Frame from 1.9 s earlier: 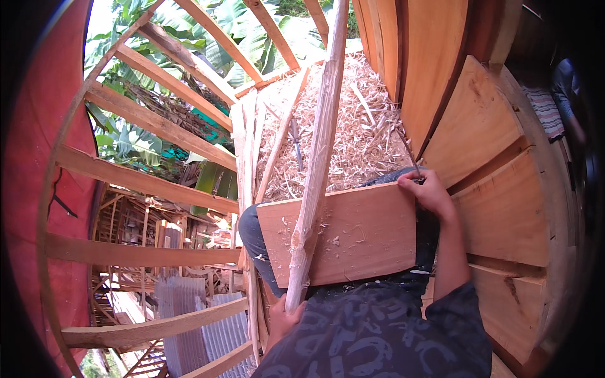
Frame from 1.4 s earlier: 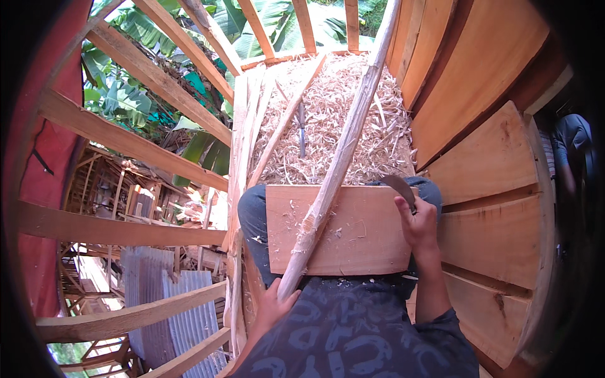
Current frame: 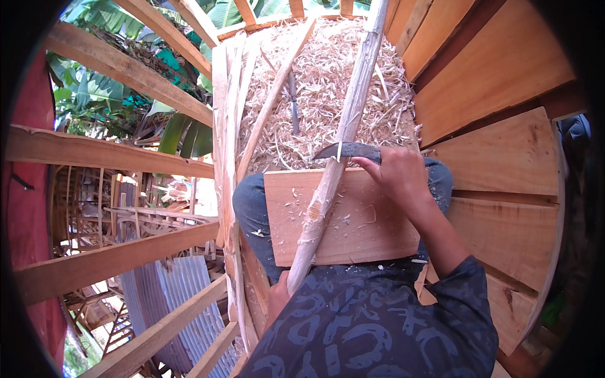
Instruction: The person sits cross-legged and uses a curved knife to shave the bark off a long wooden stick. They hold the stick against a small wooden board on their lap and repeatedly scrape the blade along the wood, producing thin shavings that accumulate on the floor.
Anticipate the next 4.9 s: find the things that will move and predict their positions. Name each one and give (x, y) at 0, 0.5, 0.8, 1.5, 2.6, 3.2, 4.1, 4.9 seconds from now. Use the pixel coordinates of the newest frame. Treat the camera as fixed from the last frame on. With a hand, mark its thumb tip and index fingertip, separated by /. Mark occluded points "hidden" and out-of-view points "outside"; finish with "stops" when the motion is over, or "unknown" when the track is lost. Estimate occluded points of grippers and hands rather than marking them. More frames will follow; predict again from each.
long peeled wooden stick: (352, 113) (352, 110) (351, 113) (367, 114) (360, 113) (355, 117) (355, 113) (347, 110)
curved knife with dark handle: (361, 151) (362, 141) (362, 146) (361, 165) (360, 166) (343, 185) (359, 160) (357, 150)
right hand: (358, 161)/(387, 163) (356, 150)/(385, 151) (360, 157)/(385, 162) (382, 195)/(373, 193) (378, 192)/(376, 174) (373, 203)/(366, 191) (377, 186)/(378, 166) (373, 192)/(364, 182)

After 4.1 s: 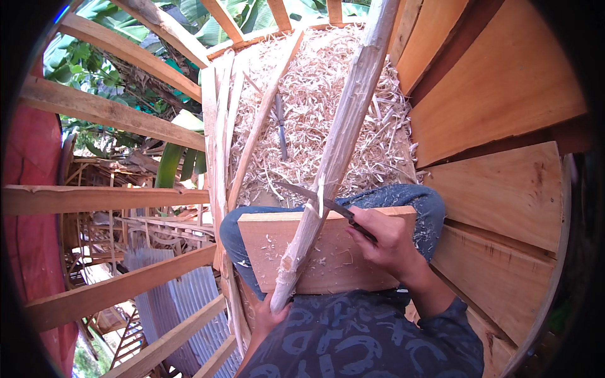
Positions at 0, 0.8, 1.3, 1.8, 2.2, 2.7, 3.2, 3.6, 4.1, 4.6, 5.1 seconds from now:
long peeled wooden stick: (344, 134) (337, 131) (333, 134) (329, 136) (327, 135) (330, 131) (329, 132) (328, 128) (331, 129) (364, 108) (389, 97)
curved knife with dark handle: (331, 205) (329, 194) (338, 188) (316, 226) (315, 222) (344, 169) (318, 212) (348, 150) (329, 166) (317, 201) (339, 162)
right hand: (349, 232)/(351, 211) (343, 239)/(338, 226) (355, 224)/(350, 215) (343, 244)/(342, 231) (351, 224)/(345, 217) (360, 204)/(357, 194) (351, 215)/(346, 207) (354, 201)/(348, 198) (361, 195)/(352, 194) (366, 182)/(357, 185) (372, 178)/(367, 181)

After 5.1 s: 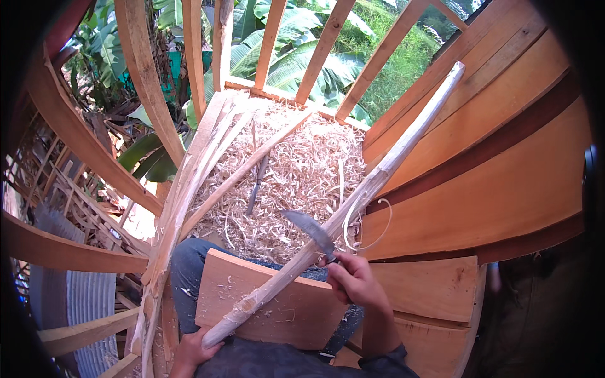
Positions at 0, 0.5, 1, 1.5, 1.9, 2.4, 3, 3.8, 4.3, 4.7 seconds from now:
long peeled wooden stick: (357, 200) (354, 213) (354, 210) (354, 214) (353, 218) (361, 210) (353, 203) stops
curved knife with dark handle: (320, 238) (368, 211) (375, 207) (378, 202) (350, 220) (381, 208) (341, 222) (389, 203) (355, 215) (390, 192)
right hand: (341, 257)/(335, 258) (358, 248)/(352, 253) (372, 239)/(363, 240) (367, 238)/(358, 239) (374, 239)/(366, 238) (373, 245)/(375, 229) (355, 249)/(347, 249) (374, 231)/(373, 231) (358, 248)/(351, 252) (376, 228)/(368, 228)

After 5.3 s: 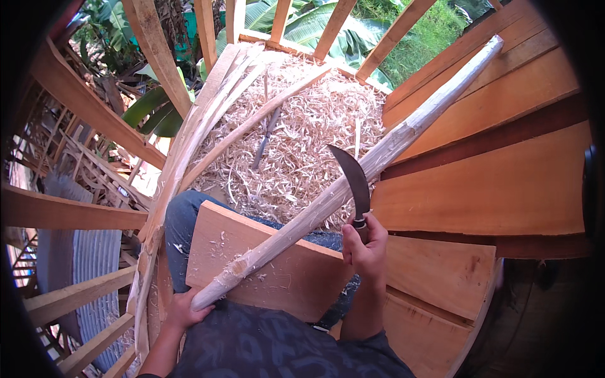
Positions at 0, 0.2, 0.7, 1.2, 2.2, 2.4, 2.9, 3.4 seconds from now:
long peeled wooden stick: (364, 172) (356, 172) (312, 171) (287, 180) (304, 198) (301, 203) (291, 208) (292, 208)
curved knife with dark handle: (359, 191) (393, 204) (397, 218) (381, 214) (258, 270) (261, 265) (262, 259) (275, 249)
left hand: (213, 308)/(204, 294) (213, 308)/(203, 292) (205, 315)/(191, 301) (201, 325)/(187, 306) (210, 322)/(197, 308) stops
right hand: (348, 223)/(351, 225) (367, 226)/(366, 230) (377, 229)/(374, 233) (364, 227)/(361, 233) (262, 281)/(285, 286) (262, 279)/(287, 284) (265, 268)/(293, 274) (276, 257)/(305, 266)

